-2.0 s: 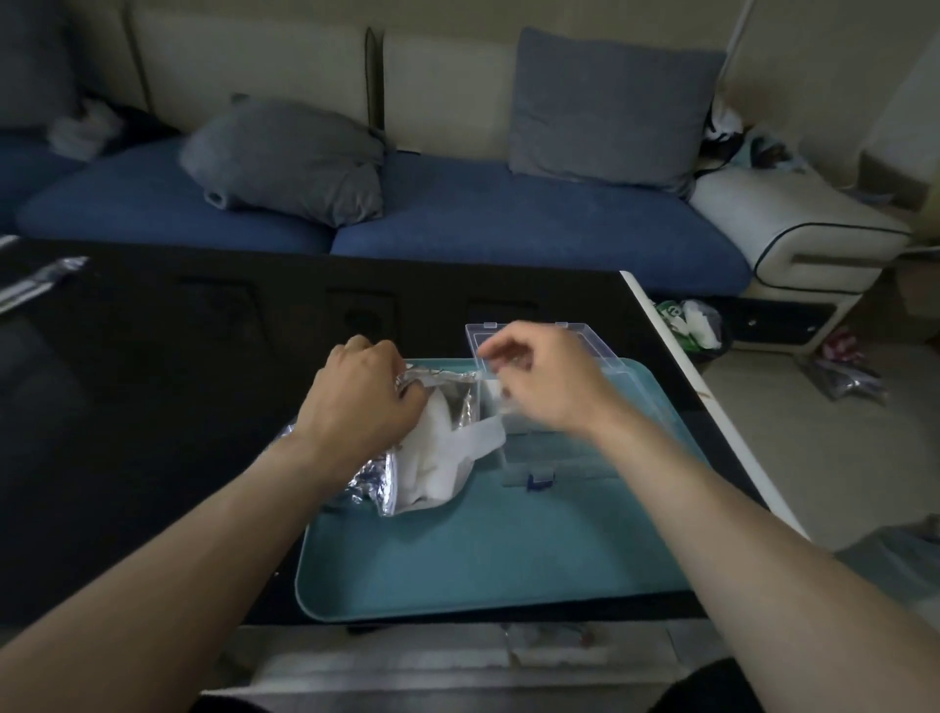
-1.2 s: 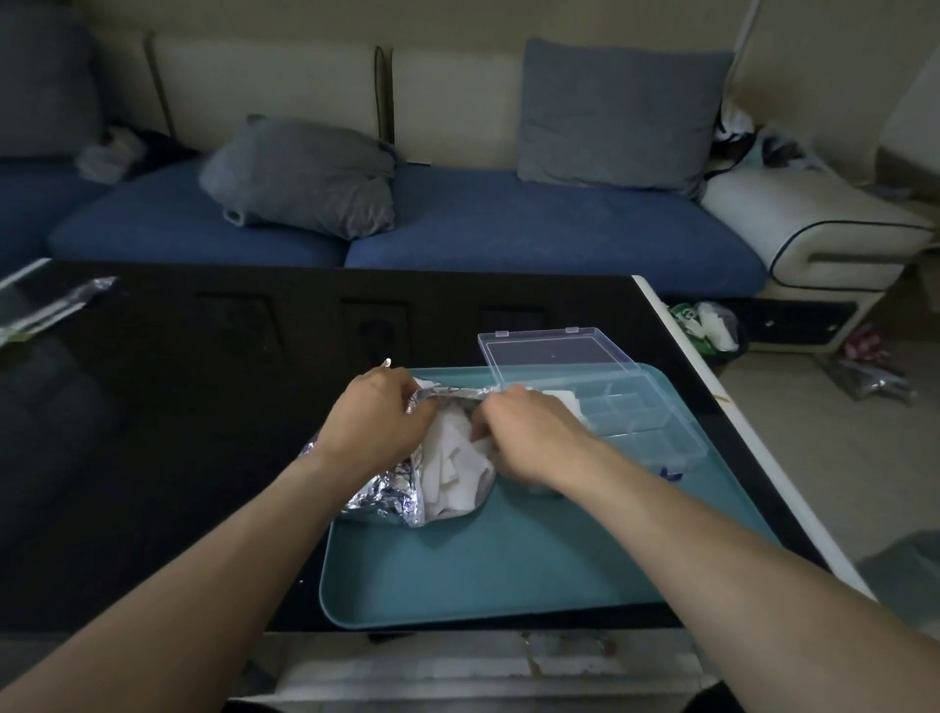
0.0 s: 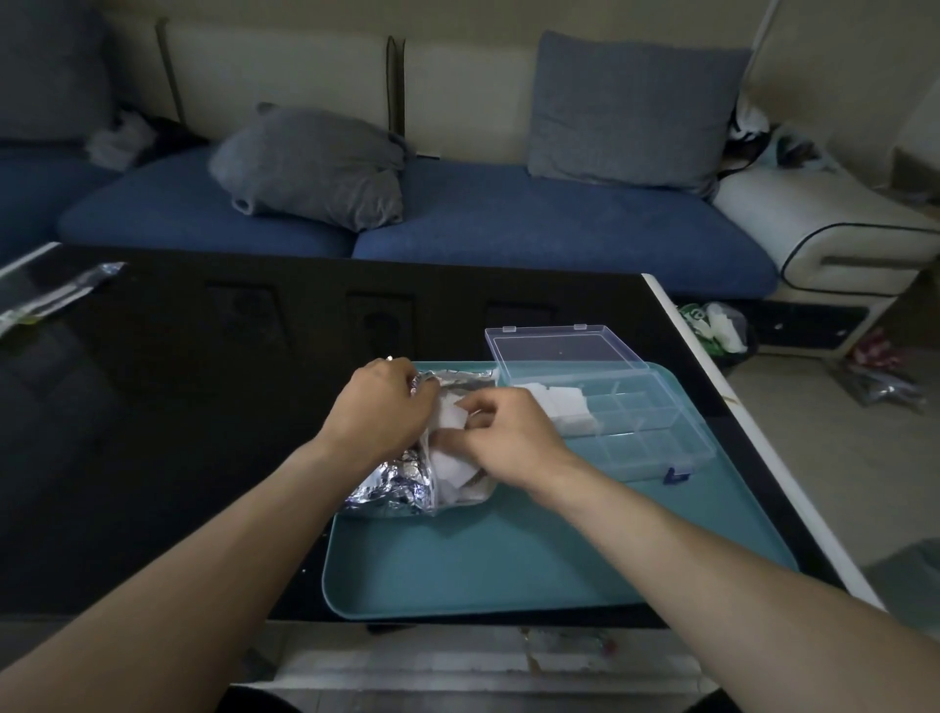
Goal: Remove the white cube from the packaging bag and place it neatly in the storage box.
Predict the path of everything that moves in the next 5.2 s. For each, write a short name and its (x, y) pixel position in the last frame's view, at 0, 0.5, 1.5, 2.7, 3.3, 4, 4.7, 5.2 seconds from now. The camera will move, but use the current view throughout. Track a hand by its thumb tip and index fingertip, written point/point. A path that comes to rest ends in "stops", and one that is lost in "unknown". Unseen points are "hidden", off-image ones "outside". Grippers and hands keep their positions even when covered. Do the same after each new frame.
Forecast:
silver foil packaging bag: (397, 470) (398, 472) (388, 427) stops
stack of white square pads: (455, 441) (491, 412) (529, 356) (520, 371) (514, 346) (518, 359) (528, 377) (502, 376)
left hand: (429, 375)/(414, 400) (441, 381)/(420, 380) (531, 315)/(499, 330) (522, 350)/(537, 371) (525, 362)/(528, 363) (513, 380)/(520, 376) (521, 301)/(589, 365) (532, 379)/(545, 370)
right hand: (431, 436)/(448, 424) (492, 408)/(502, 412) (519, 354)/(503, 364) (557, 367)/(561, 362) (553, 340)/(552, 355) (579, 336)/(577, 330) (550, 357)/(548, 357) (520, 407)/(527, 320)

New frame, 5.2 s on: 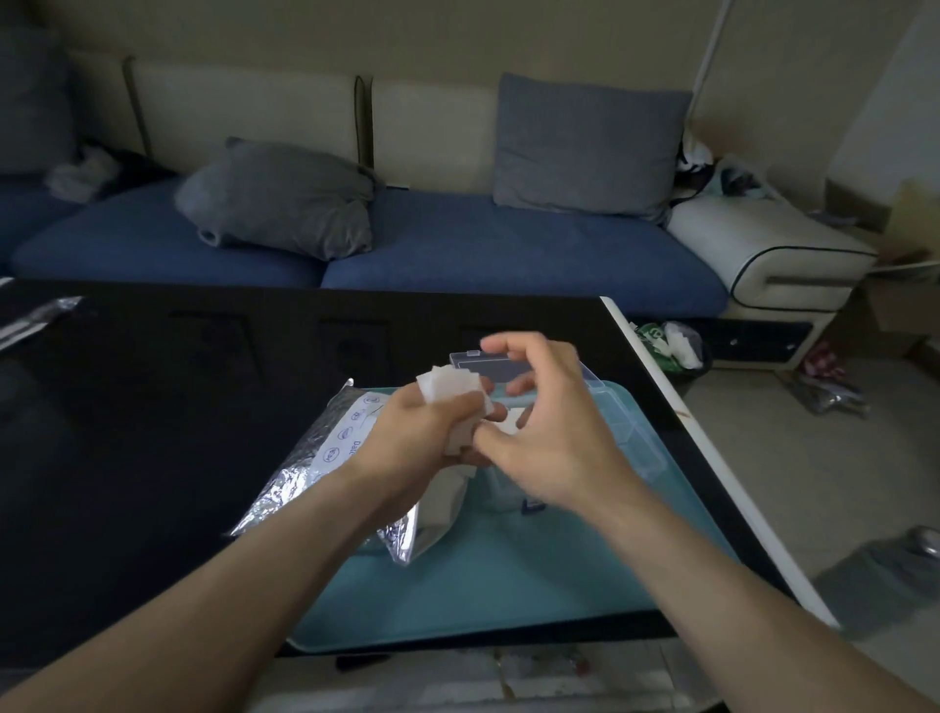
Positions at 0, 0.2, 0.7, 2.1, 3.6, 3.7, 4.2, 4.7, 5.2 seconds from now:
stack of white square pads: (455, 400) (462, 422) (465, 437) (496, 445) (480, 433) (477, 429) (483, 436) (482, 446) (482, 448)
left hand: (483, 401)/(497, 392) (505, 425)/(513, 418) (506, 424)/(529, 431) (533, 460)/(530, 446) (536, 428)/(528, 409) (534, 427)/(513, 402) (530, 415)/(526, 417) (523, 430)/(515, 412) (526, 444)/(526, 420)
right hand: (472, 429)/(476, 346) (454, 488)/(448, 377) (498, 423)/(505, 420) (520, 435)/(514, 427) (458, 493)/(474, 407) (458, 502)/(471, 399) (451, 515)/(469, 410) (450, 516)/(453, 411) (455, 488)/(454, 417)

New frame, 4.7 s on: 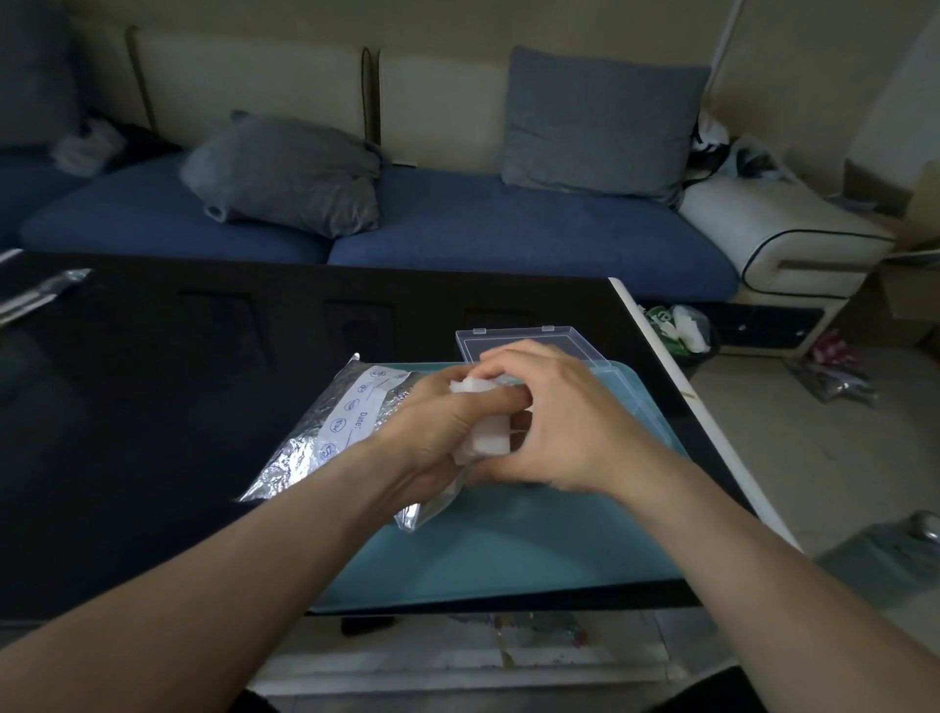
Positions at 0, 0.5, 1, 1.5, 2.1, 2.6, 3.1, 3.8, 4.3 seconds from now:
silver foil packaging bag: (352, 426) (352, 426) (352, 426) (352, 426) (352, 426) (352, 426) (352, 426) (352, 426) (379, 462)
stack of white square pads: (488, 418) (488, 419) (488, 402) (488, 427) (521, 444) (566, 367) (529, 393) stops
left hand: (529, 402)/(521, 386) (532, 415)/(532, 393) (542, 395)/(543, 383) (535, 409)/(534, 399) (551, 506)/(536, 465) (545, 461)/(545, 442) (538, 474)/(535, 454) (479, 370)/(474, 364) (408, 381)/(403, 376)
right hand: (456, 484)/(459, 383) (460, 458)/(460, 389) (467, 458)/(469, 354) (483, 468)/(451, 381) (525, 468)/(512, 439) (571, 369)/(577, 349) (548, 385)/(544, 378) (540, 393)/(525, 390) (486, 387)/(475, 376)

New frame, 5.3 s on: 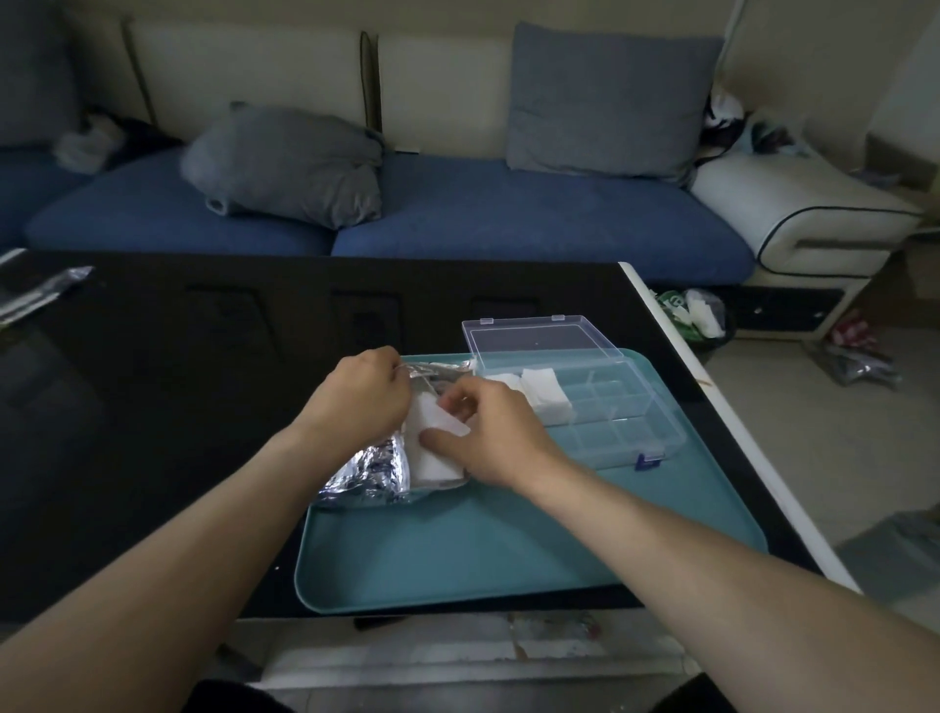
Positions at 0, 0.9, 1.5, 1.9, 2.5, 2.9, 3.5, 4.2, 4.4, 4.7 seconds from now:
silver foil packaging bag: (370, 453) (369, 460) (357, 422) stops
stack of white square pads: (436, 425) (507, 372) (485, 346) (485, 352) (494, 391) (499, 389) (510, 404) (494, 398) (490, 378) (478, 375)
left hand: (399, 364)/(401, 381) (417, 369)/(407, 362) (469, 320)/(500, 320) (466, 327)/(495, 337) (481, 328)/(522, 371) (473, 332)/(522, 357) (497, 333)/(554, 401) (544, 410)/(539, 387) (546, 406)/(526, 372) (523, 394)/(520, 375)
right hand: (421, 433)/(437, 414) (512, 372)/(512, 373) (498, 346)/(486, 344) (515, 345)/(518, 351) (494, 376)/(507, 350) (495, 381)/(518, 376) (502, 384)/(523, 372) (477, 466)/(479, 374) (480, 440)/(490, 376) (456, 448)/(466, 358)

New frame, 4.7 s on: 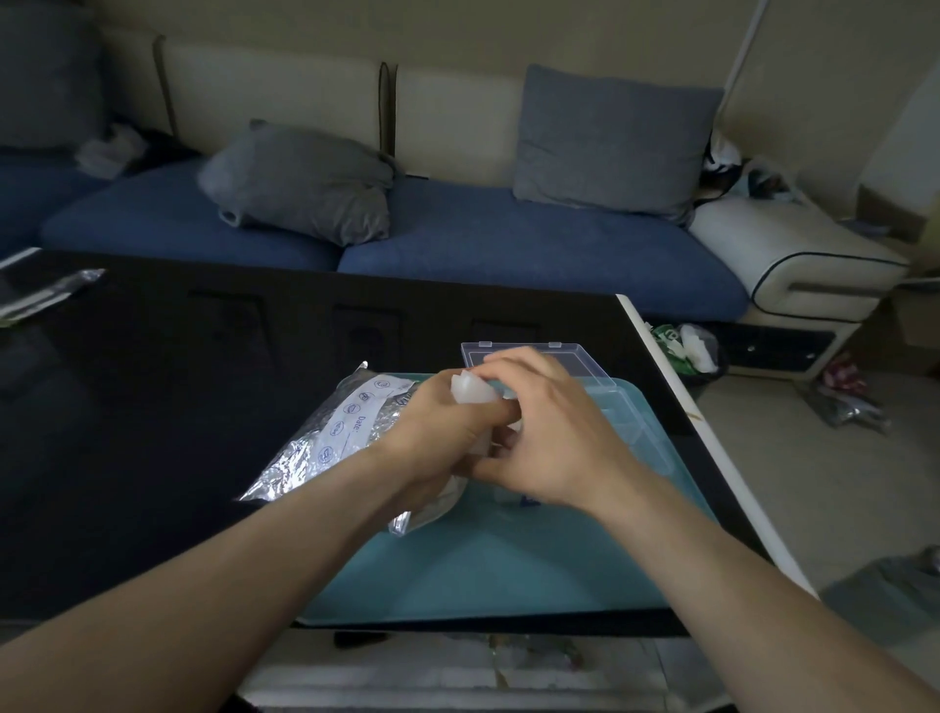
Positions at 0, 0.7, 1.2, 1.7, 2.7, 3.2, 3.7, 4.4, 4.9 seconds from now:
silver foil packaging bag: (352, 434) (352, 434) (352, 434) (352, 434) (352, 434) (352, 434) (367, 474) stops
stack of white square pads: (474, 397) (474, 426) (526, 412) (580, 397) (567, 420) (579, 435) stops
stack of white square pads: hidden hidden hidden hidden hidden hidden hidden (435, 443) (459, 436)
left hand: (516, 417)/(515, 399) (525, 452)/(492, 395) (542, 474)/(528, 414) (553, 469)/(541, 412) (558, 459)/(533, 438) (498, 381)/(481, 357) (413, 389)/(396, 419) (408, 386)/(393, 421) (414, 383)/(402, 406)
right hand: (450, 466)/(464, 380) (488, 486)/(464, 422) (542, 402)/(539, 386) (596, 386)/(596, 368) (594, 412)/(590, 410) (599, 355)/(585, 335) (406, 495)/(426, 416) (418, 449)/(428, 431) (458, 429)/(462, 443)

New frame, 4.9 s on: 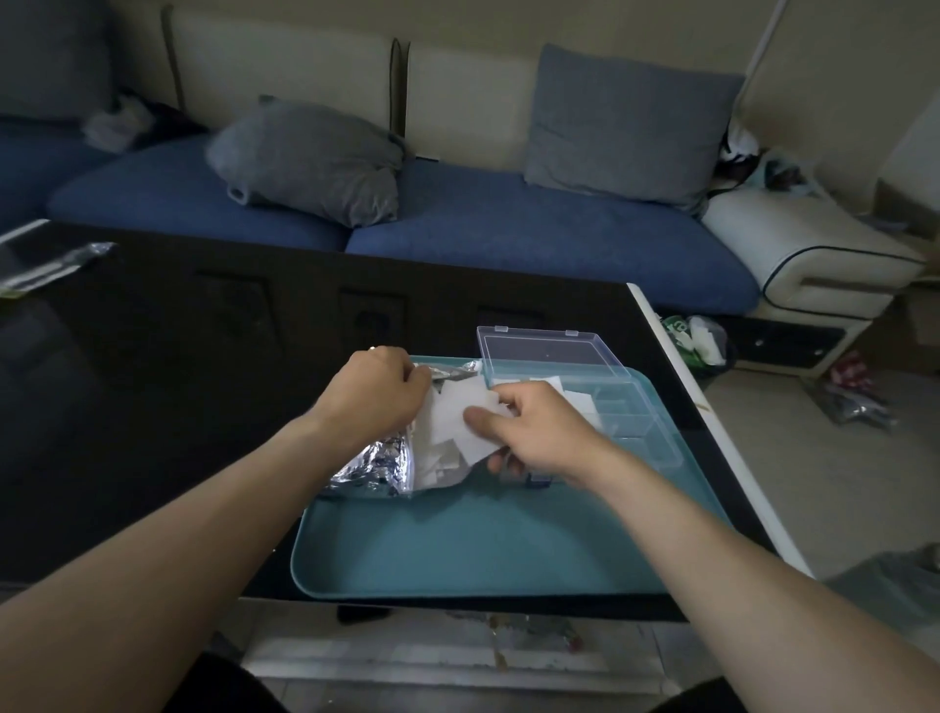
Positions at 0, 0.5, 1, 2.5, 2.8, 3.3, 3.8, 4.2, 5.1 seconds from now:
silver foil packaging bag: (374, 450) (358, 405) stops
stack of white square pads: (468, 418) (528, 399) (527, 368) (503, 362) (519, 363) (527, 378) (535, 380) (531, 368) (531, 381)
left hand: (425, 364)/(411, 386) (518, 349)/(501, 319) (492, 364)/(488, 365) (496, 382)/(495, 362) (496, 360)/(527, 360) (499, 318)/(525, 361) (496, 367)/(501, 358) (518, 369)/(523, 361) (508, 361)/(514, 363)
right hand: (468, 411)/(472, 425) (522, 388)/(527, 404) (563, 362)/(569, 357) (533, 387)/(547, 375) (543, 375)/(556, 358) (555, 390)/(551, 357) (563, 384)/(561, 362) (543, 363)/(548, 365) (544, 380)/(556, 356)

